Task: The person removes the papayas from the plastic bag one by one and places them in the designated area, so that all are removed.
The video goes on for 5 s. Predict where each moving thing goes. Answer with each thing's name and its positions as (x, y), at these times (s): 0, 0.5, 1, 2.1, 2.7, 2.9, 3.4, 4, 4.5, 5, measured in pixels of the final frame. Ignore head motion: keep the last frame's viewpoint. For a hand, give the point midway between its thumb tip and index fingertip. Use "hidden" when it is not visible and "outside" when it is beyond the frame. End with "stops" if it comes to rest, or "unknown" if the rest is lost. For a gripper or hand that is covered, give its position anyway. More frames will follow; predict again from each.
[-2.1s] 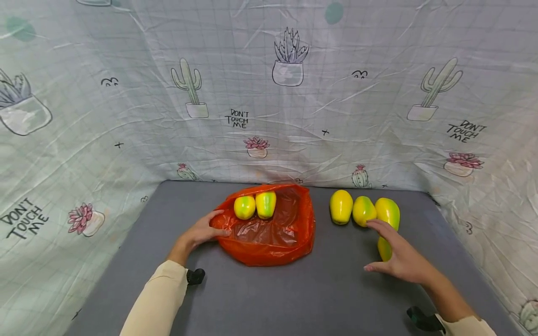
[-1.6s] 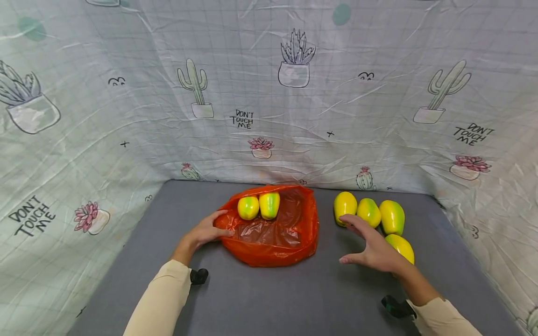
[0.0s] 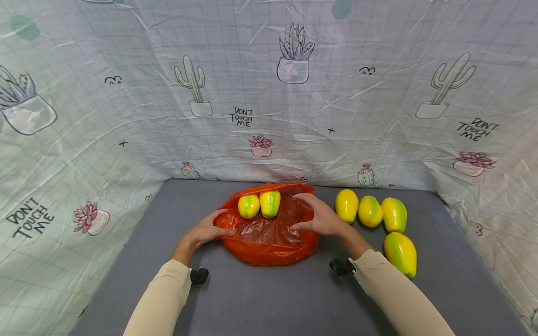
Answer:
yellow-green papaya: (270, 203) (270, 203) (270, 203) (268, 205) (274, 207) (278, 207) (295, 210) (316, 215) (330, 217) (343, 221)
right hand: (291, 212) (284, 203) (275, 200) (264, 205) (271, 206) (275, 207) (291, 210) (312, 214) (327, 218) (340, 221)

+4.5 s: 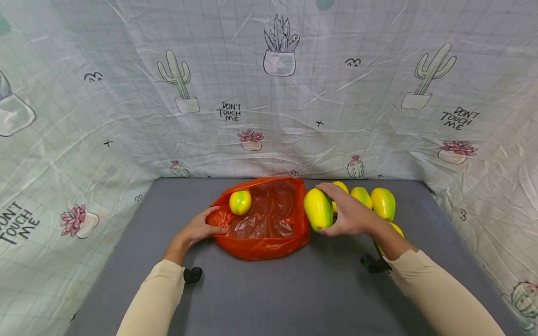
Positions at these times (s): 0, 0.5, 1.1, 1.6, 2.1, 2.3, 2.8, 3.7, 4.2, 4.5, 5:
yellow-green papaya: (319, 209) (331, 212) (349, 214) (359, 217) (366, 224) (366, 226) (367, 228) (365, 228) (363, 231) (362, 232) (360, 235)
right hand: (316, 209) (329, 212) (346, 215) (357, 217) (364, 223) (364, 226) (367, 228) (365, 228) (363, 231) stops

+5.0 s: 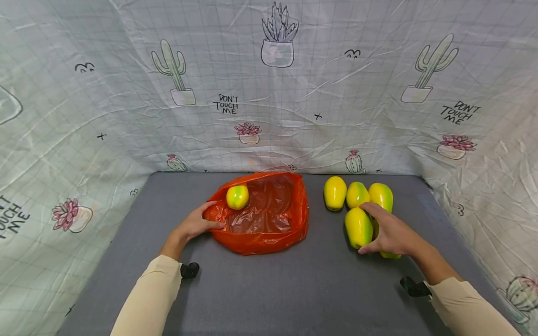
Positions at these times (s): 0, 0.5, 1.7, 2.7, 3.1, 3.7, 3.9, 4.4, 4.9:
right hand: (358, 228) (358, 229) (349, 228) (298, 213) (276, 203) (247, 196) (240, 196) (233, 195) (230, 200)

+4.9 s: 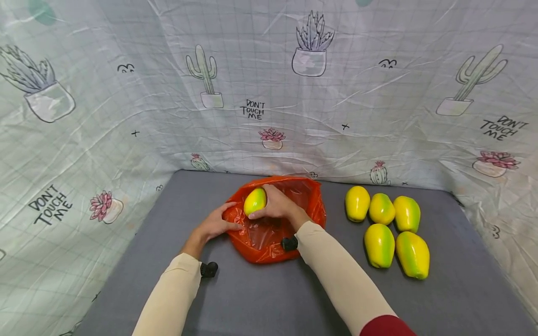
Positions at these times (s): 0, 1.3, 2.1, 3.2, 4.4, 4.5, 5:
yellow-green papaya: (256, 202) (270, 203) (295, 206) (320, 214) (343, 217) (346, 218) (354, 223)
right hand: (251, 203) (265, 202) (289, 207) (314, 214) (339, 217) (341, 218) (350, 221)

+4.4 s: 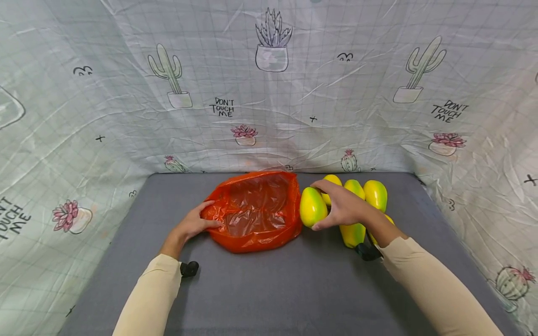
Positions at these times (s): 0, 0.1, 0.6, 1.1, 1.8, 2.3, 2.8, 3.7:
yellow-green papaya: (313, 207) (315, 208) (324, 212) (327, 215) (331, 220) stops
right hand: (309, 207) (311, 208) (320, 211) (324, 214) (329, 219) (330, 222) stops

